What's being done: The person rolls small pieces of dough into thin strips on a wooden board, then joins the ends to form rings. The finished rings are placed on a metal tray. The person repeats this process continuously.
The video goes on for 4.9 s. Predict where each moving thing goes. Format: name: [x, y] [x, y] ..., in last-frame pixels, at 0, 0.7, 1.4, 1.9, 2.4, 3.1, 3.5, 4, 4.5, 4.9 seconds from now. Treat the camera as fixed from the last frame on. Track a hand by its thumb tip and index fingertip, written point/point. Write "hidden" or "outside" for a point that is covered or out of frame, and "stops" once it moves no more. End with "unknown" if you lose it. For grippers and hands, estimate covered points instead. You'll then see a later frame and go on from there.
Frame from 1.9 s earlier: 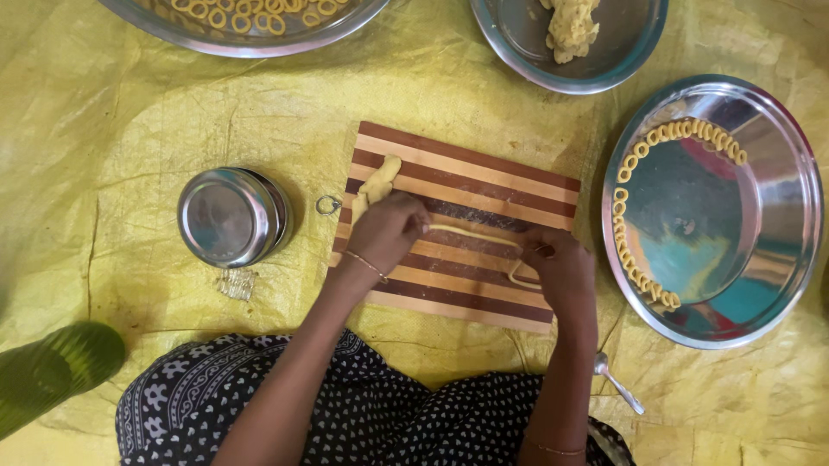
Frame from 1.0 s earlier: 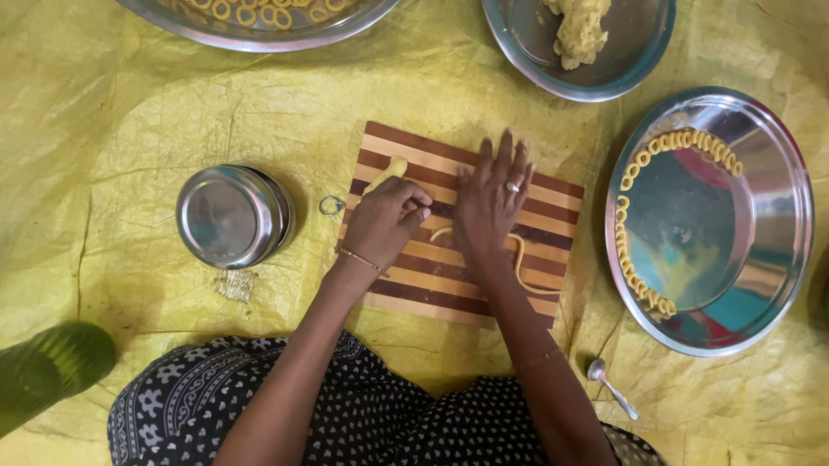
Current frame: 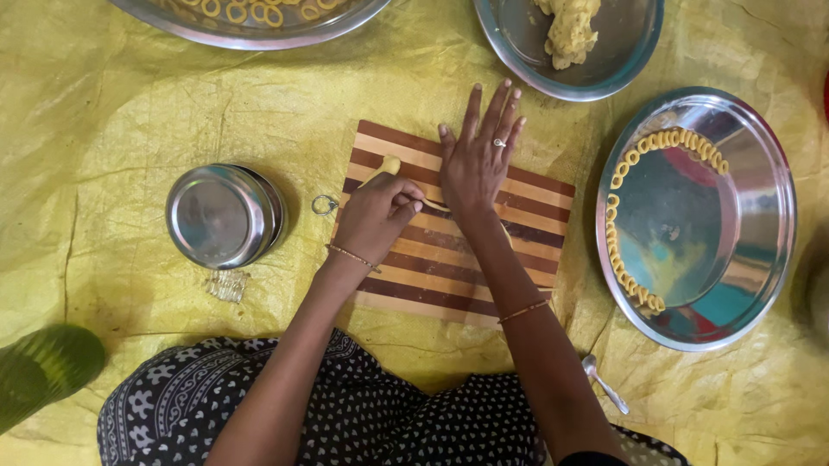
thin dough strip: [505, 233] [505, 229] [508, 238] [505, 231] [489, 238] [498, 253] [497, 248] [469, 236] stops
left hand: [418, 205]/[417, 197] [418, 200]/[416, 192] [418, 199]/[420, 189] [416, 195]/[418, 184] [418, 200]/[419, 192] [452, 223]/[461, 231] [452, 243]/[456, 244] [449, 221]/[453, 217] [452, 228]/[457, 218] [454, 239]/[460, 223]
right hand: [445, 124]/[481, 86] [438, 143]/[469, 102] [406, 230]/[429, 181] [400, 194]/[424, 144] [480, 270]/[476, 241] [496, 236]/[492, 226] [512, 226]/[505, 217] [476, 244]/[475, 229] stops

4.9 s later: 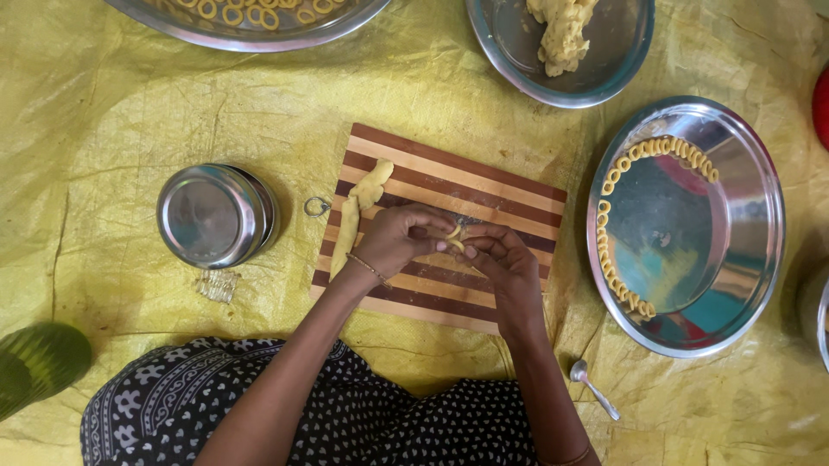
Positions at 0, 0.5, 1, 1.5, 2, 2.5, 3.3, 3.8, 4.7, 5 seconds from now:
thin dough strip: [459, 246] [457, 247] [493, 284] [493, 285] [492, 285] [493, 287] [466, 270] stops
small dough ring: hidden [441, 223] [424, 188] [421, 188] [418, 189] [416, 191] [443, 234] [440, 243] [672, 284] [670, 301]
left hand: [448, 247]/[454, 231] [439, 232]/[441, 221] [412, 194]/[418, 188] [416, 195]/[421, 190] [412, 194]/[415, 190] [417, 199]/[419, 191] [434, 238]/[433, 238] [434, 248]/[429, 244] [432, 218]/[427, 210] [430, 216]/[425, 207]
right hand: [467, 250]/[468, 233] [467, 252]/[467, 236] [417, 276]/[407, 257] [418, 278]/[407, 264] [418, 277]/[409, 264] [417, 278]/[407, 265] [449, 260]/[455, 225] [446, 261]/[441, 230] [686, 281]/[678, 272] [678, 298]/[676, 289]

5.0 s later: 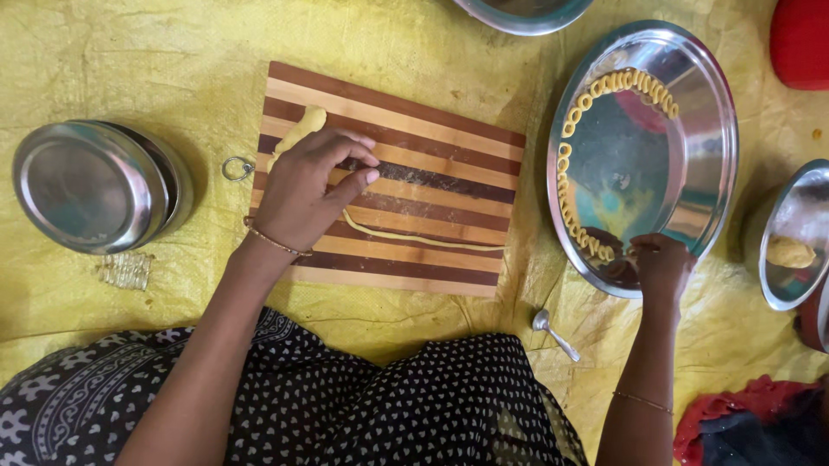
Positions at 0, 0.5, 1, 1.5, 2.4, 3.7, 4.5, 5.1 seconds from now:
small dough ring: [630, 251] [621, 249] [623, 249] [619, 250] [619, 255] [616, 256] [611, 254] [611, 272]

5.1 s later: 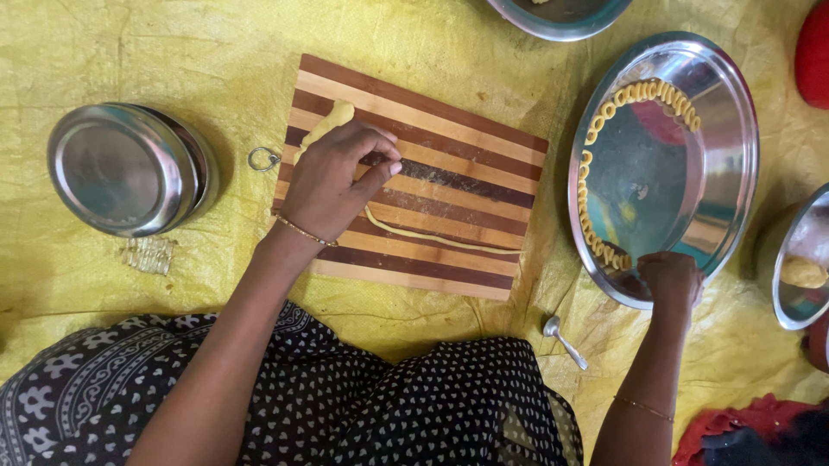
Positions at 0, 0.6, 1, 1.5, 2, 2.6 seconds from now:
thin dough strip: [438, 239] [438, 239] [429, 279] [446, 220] [449, 221] [447, 199]
left hand: [397, 167]/[390, 162] [371, 142]/[365, 125] [371, 140]/[368, 126] [369, 138]/[367, 126] [398, 183]/[404, 175] [412, 217]/[417, 212]
right hand: [642, 268]/[646, 259] [407, 186]/[438, 135] [339, 224]/[369, 174] [438, 132]/[451, 116] [420, 223]/[424, 213] [460, 195]/[453, 182]

